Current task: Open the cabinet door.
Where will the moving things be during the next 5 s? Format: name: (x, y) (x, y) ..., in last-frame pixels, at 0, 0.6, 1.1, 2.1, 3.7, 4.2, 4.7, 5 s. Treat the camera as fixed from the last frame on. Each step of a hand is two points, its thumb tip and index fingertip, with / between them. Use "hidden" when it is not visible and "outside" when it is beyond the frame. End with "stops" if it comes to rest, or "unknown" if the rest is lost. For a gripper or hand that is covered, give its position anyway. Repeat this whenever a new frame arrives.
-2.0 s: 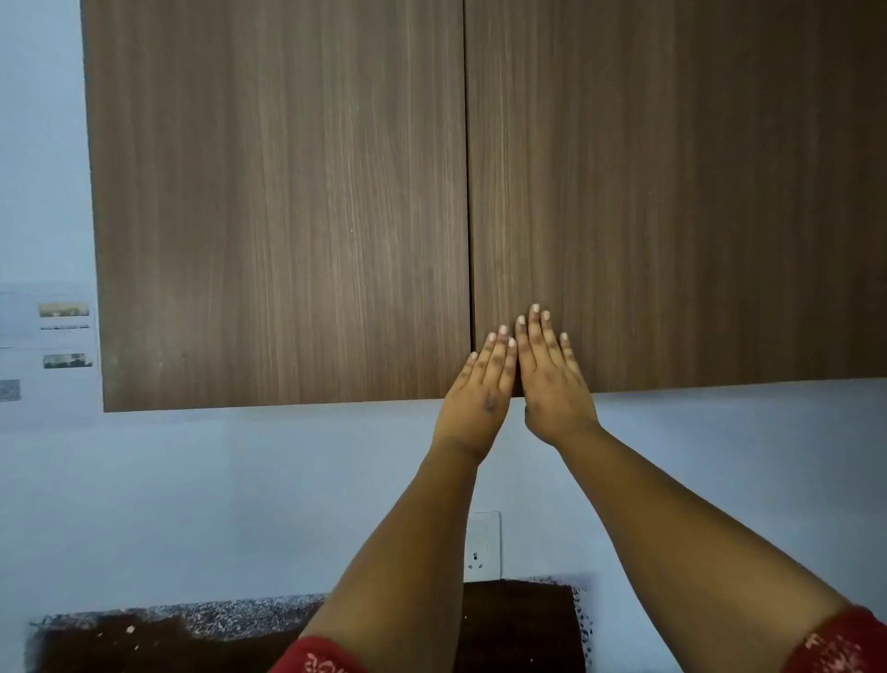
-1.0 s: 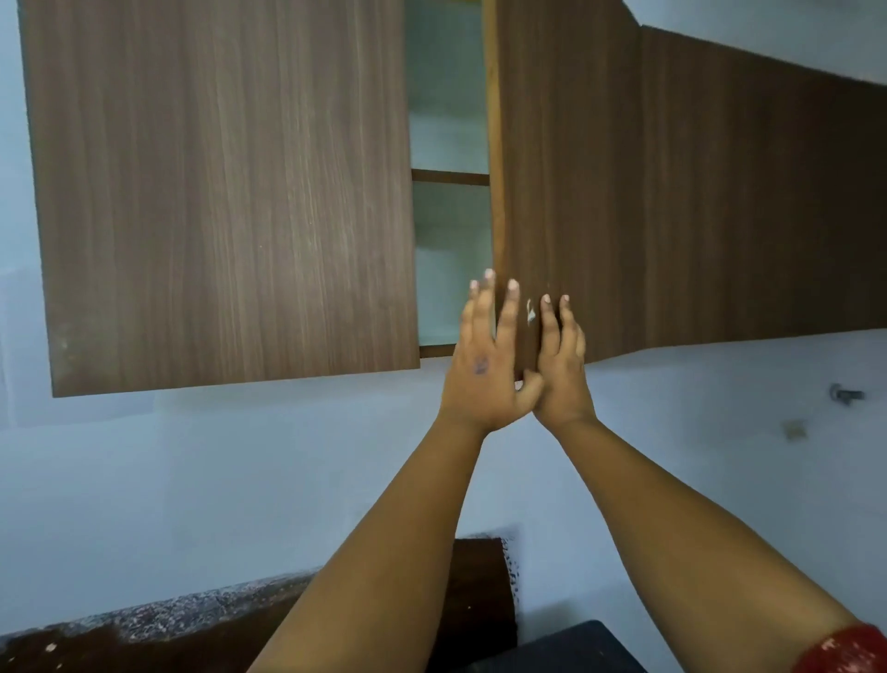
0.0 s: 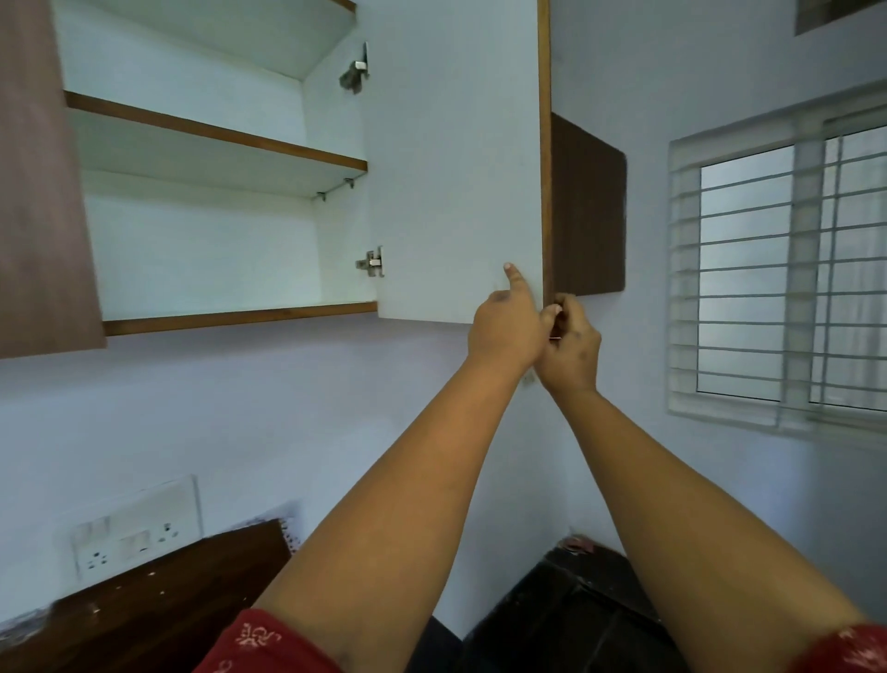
wooden cabinet door with white inside: (457, 153) (565, 158) (306, 378) (306, 378) (306, 378) (306, 378) (306, 378) hidden
wooden cabinet door with white inside: (42, 173) (42, 173) (42, 173) outside hidden hidden outside outside
left hand: (548, 297)/(504, 255) (581, 307)/(566, 279) (369, 281)/(342, 212) (1, 339)/outside unknown
right hand: (541, 310)/(543, 305) (585, 313)/(605, 279) (389, 300)/(399, 259) (50, 268)/(94, 269) unknown

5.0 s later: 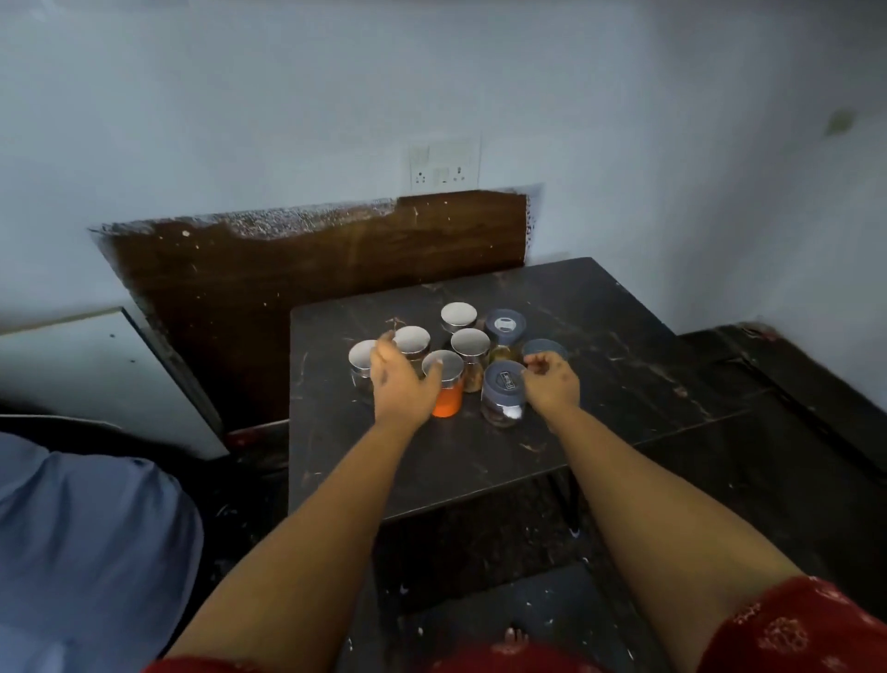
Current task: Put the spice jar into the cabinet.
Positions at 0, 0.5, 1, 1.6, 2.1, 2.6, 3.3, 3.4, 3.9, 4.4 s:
steel-lidded jar of orange chilli powder: (445, 386) (441, 378) (452, 367) (480, 263) (487, 252) (447, 184) outside outside outside outside
left hand: (437, 362)/(392, 334) (437, 375)/(418, 351) (413, 350)/(395, 337) (477, 266)/(455, 270) (495, 270)/(464, 258) (454, 206)/(405, 199) outside outside outside outside
right hand: (526, 372)/(526, 363) (438, 380)/(438, 347) (437, 366)/(430, 335) (476, 233)/(483, 247) (487, 214)/(475, 232) (433, 207)/(443, 185) outside outside outside outside

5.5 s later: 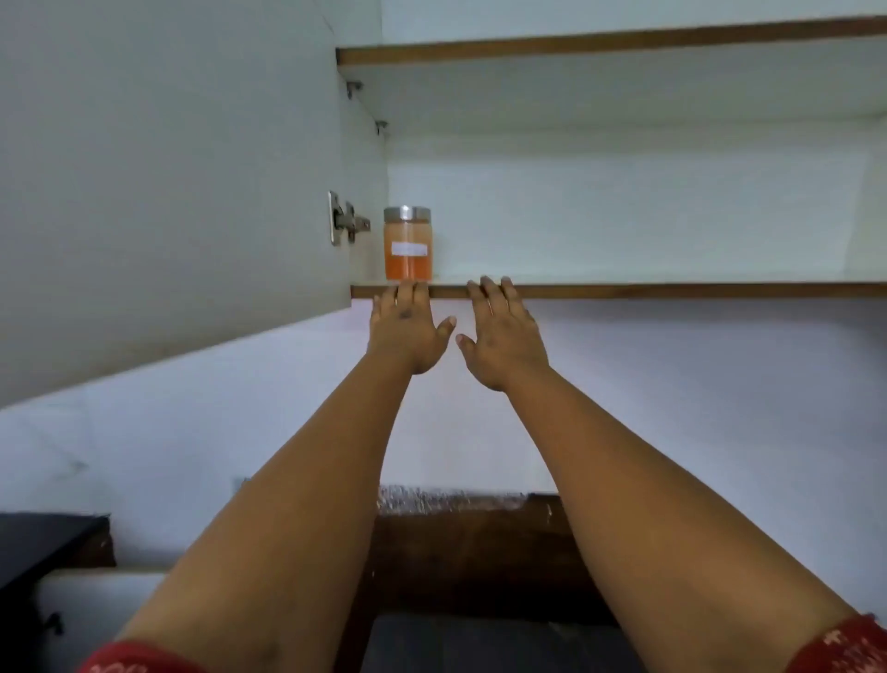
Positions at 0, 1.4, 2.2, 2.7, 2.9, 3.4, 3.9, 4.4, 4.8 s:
steel-lidded jar of brown cinnamon: hidden outside outside outside outside outside outside (552, 300) (511, 242)
left hand: (452, 311)/(423, 281) outside (481, 660)/outside (527, 646)/(549, 649) (539, 642)/(556, 649) (542, 640)/(567, 643) (519, 591)/(538, 601) (514, 243)/(525, 276) (463, 286)/(448, 298)
right hand: (458, 327)/(473, 283) outside outside outside outside outside outside/(512, 645) (518, 341)/(554, 287) (482, 279)/(512, 251)

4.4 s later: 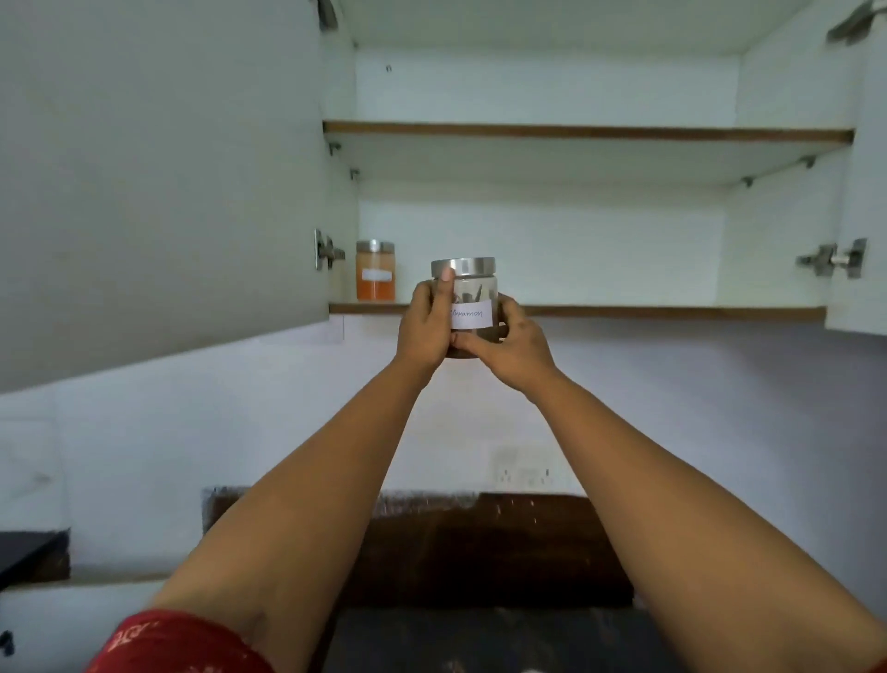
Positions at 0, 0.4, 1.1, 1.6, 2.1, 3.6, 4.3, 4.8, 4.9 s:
steel-lidded jar of brown cinnamon: (467, 305) (451, 271) (421, 269) (419, 270) (417, 270) stops
left hand: (448, 270)/(458, 293) (418, 301)/(407, 311) (419, 299)/(402, 300) (416, 301)/(403, 299) (417, 301)/(403, 298) (414, 353)/(388, 313) (424, 662)/(400, 620) outside outside
right hand: (450, 334)/(478, 300) (432, 296)/(457, 276) (403, 290)/(425, 274) (404, 286)/(422, 277) (402, 287)/(425, 279) (453, 332)/(465, 302) (564, 614)/(570, 593) outside outside

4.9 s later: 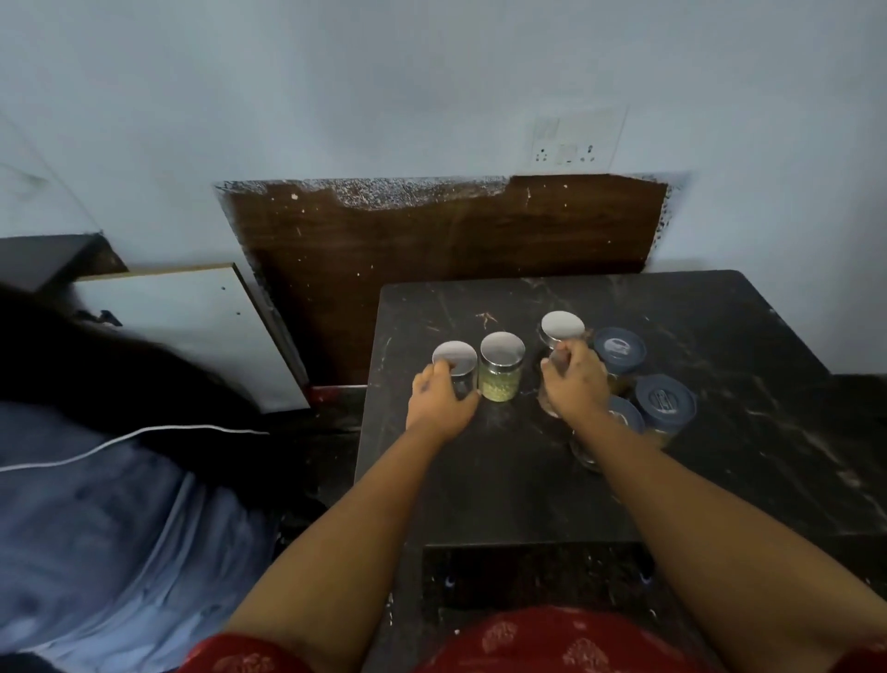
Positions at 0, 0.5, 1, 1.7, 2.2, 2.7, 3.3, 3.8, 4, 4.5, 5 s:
steel-lidded jar of black pepper: (456, 369) (456, 369) (451, 391) (498, 329) (511, 297) (509, 280) (553, 95) outside outside outside outside
left hand: (476, 389)/(452, 362) (431, 375)/(420, 344) (439, 391)/(421, 349) (480, 300)/(463, 313) (489, 261)/(523, 280) (492, 245)/(518, 263) (523, 58)/(548, 89) outside outside outside outside
right hand: (545, 360)/(558, 351) (439, 380)/(454, 317) (432, 397)/(456, 358) (480, 276)/(474, 308) (500, 234)/(493, 272) (523, 221)/(531, 250) (510, 135)/(583, 74) outside outside outside outside

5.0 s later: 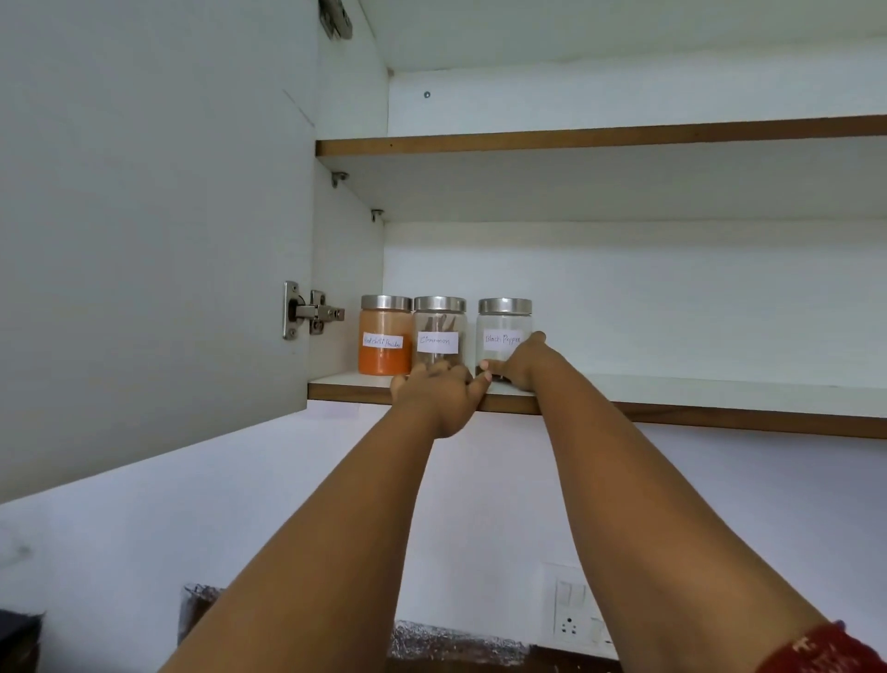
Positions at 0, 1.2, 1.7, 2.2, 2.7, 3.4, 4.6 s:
left hand: (482, 369)/(465, 377) (483, 364)/(468, 375) (491, 408)/(459, 364) outside outside outside outside
right hand: (477, 364)/(529, 342) (482, 369)/(550, 335) (528, 422)/(542, 390) outside outside outside outside

